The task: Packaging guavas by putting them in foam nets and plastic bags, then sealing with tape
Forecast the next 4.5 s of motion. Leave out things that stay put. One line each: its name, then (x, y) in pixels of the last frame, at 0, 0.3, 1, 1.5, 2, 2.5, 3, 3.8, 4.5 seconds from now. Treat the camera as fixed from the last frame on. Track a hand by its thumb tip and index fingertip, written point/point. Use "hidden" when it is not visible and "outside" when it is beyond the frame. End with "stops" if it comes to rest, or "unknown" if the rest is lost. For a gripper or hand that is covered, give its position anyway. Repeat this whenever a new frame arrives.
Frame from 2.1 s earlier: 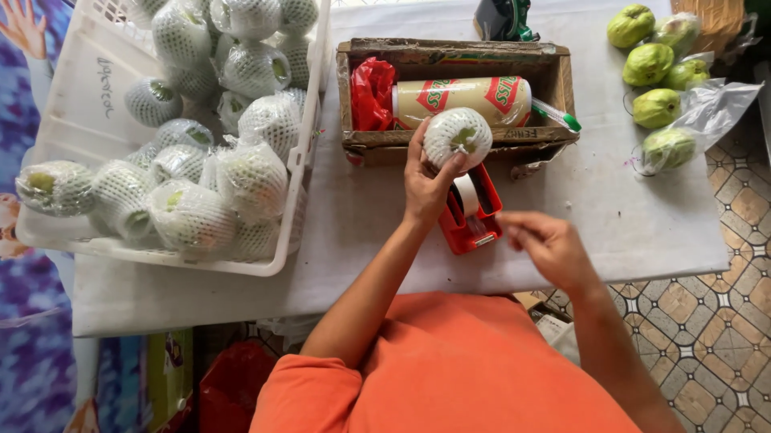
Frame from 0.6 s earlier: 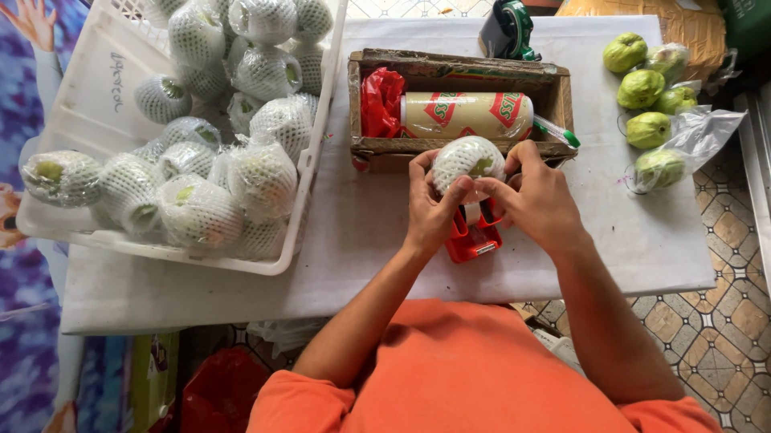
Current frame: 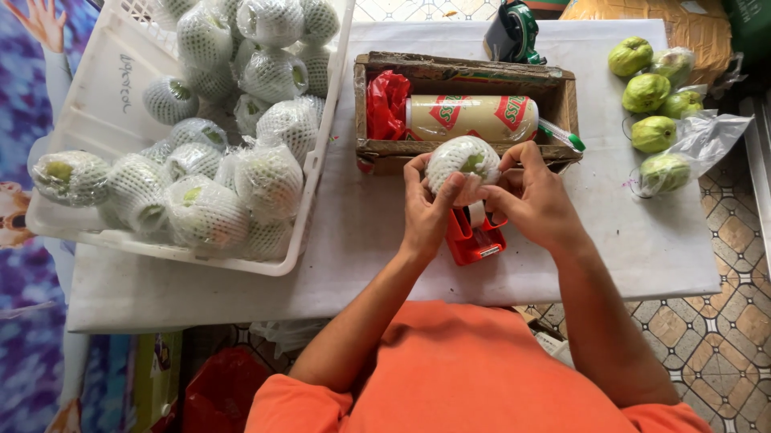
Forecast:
guava in white foam net and plastic wrap: (464, 170) (458, 171) (337, 105) (207, 91) (216, 98) stops
guava in white foam net and plastic wrap: (270, 19) (270, 19) (270, 19) (270, 19) (277, 20) outside (484, 151) (483, 209) (480, 207)
left hand: (457, 175)/(434, 155) (463, 181)/(430, 158) (352, 127)/(309, 90) (240, 94)/(180, 81) (291, 41)/outside (325, 28)/outside (473, 218)/(445, 117) (480, 170)/(470, 171) (463, 224)/(451, 198)
right hand: (483, 192)/(500, 171) (474, 189)/(494, 175) (482, 193)/(480, 173) (488, 201)/(479, 183) (485, 207)/(477, 191) (482, 201)/(474, 184) (464, 232)/(491, 117) (471, 262)/(491, 172) (463, 256)/(484, 173)

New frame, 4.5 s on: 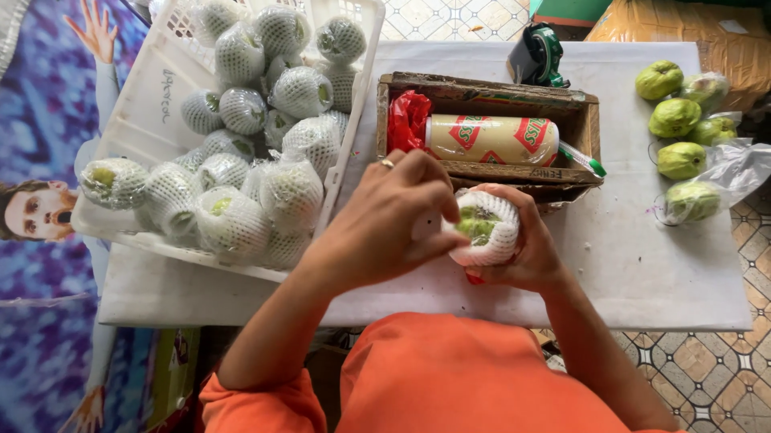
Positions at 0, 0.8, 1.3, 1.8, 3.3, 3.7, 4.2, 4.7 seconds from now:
guava in white foam net and plastic wrap: (483, 227) (477, 235) (476, 244) (484, 236) (491, 247) (486, 248) (481, 256) (478, 258)
left hand: (466, 243)/(455, 218) (460, 238)/(441, 197) (422, 183)/(432, 179) (462, 195)/(454, 198) (474, 199)/(506, 172) (472, 226)/(473, 222) (453, 243)/(456, 238) (443, 250)/(459, 239)
right hand: (467, 274)/(491, 193) (459, 273)/(486, 199) (465, 277)/(484, 212) (467, 272)/(494, 200) (481, 287)/(488, 209) (482, 289)/(487, 211) (481, 300)/(477, 218) (476, 301)/(475, 222)

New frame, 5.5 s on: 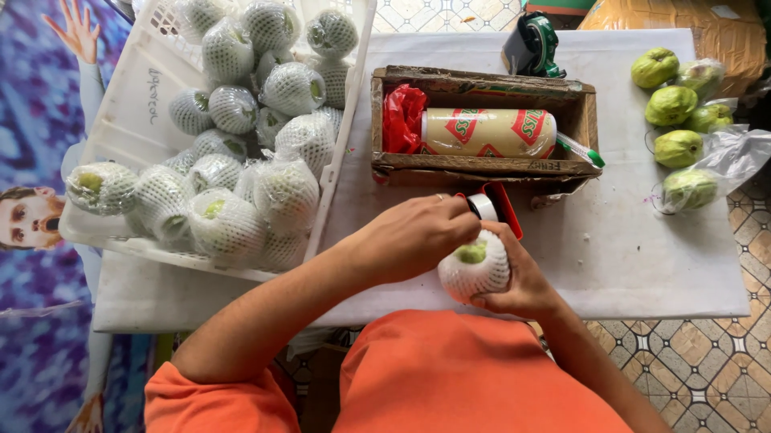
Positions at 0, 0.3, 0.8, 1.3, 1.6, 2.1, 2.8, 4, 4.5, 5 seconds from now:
guava in white foam net and plastic wrap: (473, 266) (487, 255) (481, 255) (486, 259) (490, 251) (488, 218) (505, 207) (519, 271) (487, 236) (487, 207)
left hand: (464, 232)/(460, 232) (477, 208)/(473, 205) (450, 229)/(466, 229) (472, 199)/(492, 201) (477, 208)/(490, 209) (439, 173)/(448, 159) (465, 180)/(479, 187) (507, 250)/(522, 253) (459, 221)/(464, 214) (454, 225)/(463, 206)
right hand: (472, 300)/(476, 226) (483, 294)/(490, 216) (471, 291)/(484, 216) (565, 258)/(499, 198) (523, 263)/(486, 185) (451, 261)/(515, 198) (498, 261)/(559, 211) (539, 251)/(516, 199) (480, 289)/(517, 200) (455, 234)/(516, 212)

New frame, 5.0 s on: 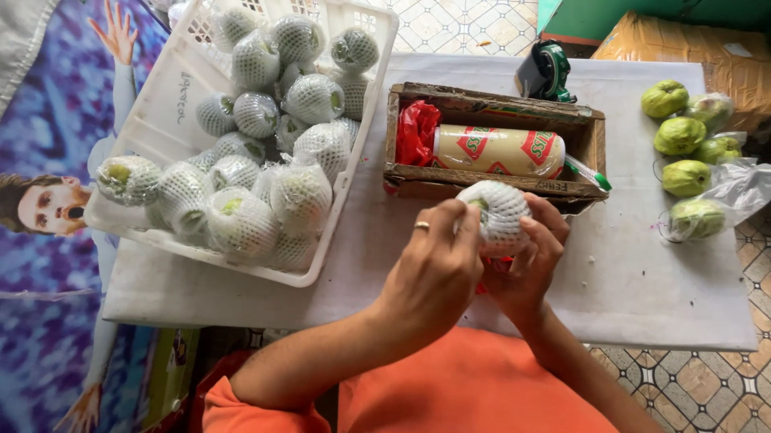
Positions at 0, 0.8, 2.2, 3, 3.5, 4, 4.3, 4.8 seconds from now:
guava in white foam net and plastic wrap: (495, 218) (490, 196) (489, 183) (497, 182) (497, 187) (494, 187) stops
left hand: (463, 232)/(472, 214) (473, 200)/(471, 181) (486, 199)/(464, 175) (488, 182)/(474, 156) (510, 199)/(478, 156) (511, 207)/(472, 157) (507, 198)/(471, 155) (470, 179)/(476, 157)
right hand: (463, 243)/(523, 225) (525, 243)/(544, 223) (504, 290)/(497, 295) (503, 211)/(522, 163) (502, 207)/(519, 171) (505, 201)/(525, 176) (524, 195)/(523, 170) (513, 201)/(520, 176)

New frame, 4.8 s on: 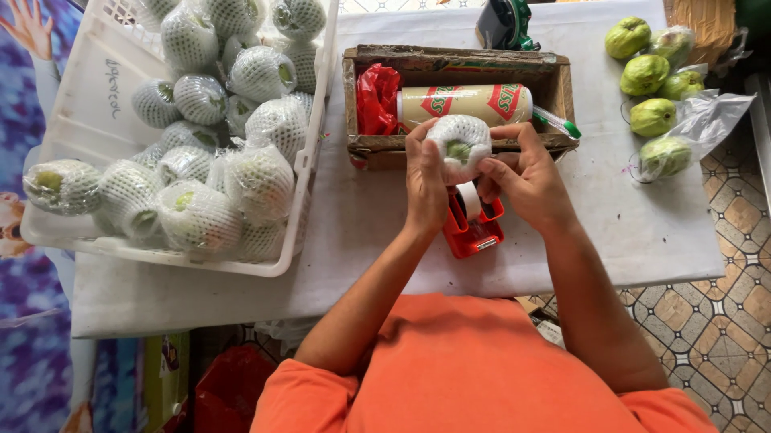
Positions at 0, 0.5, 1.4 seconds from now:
guava in white foam net and plastic wrap: (458, 148) (455, 150) (481, 195)
left hand: (436, 143)/(441, 119) (447, 147)/(431, 121) (466, 172)/(464, 163)
right hand: (484, 162)/(488, 134) (482, 172)/(485, 132) (502, 214)/(479, 155)

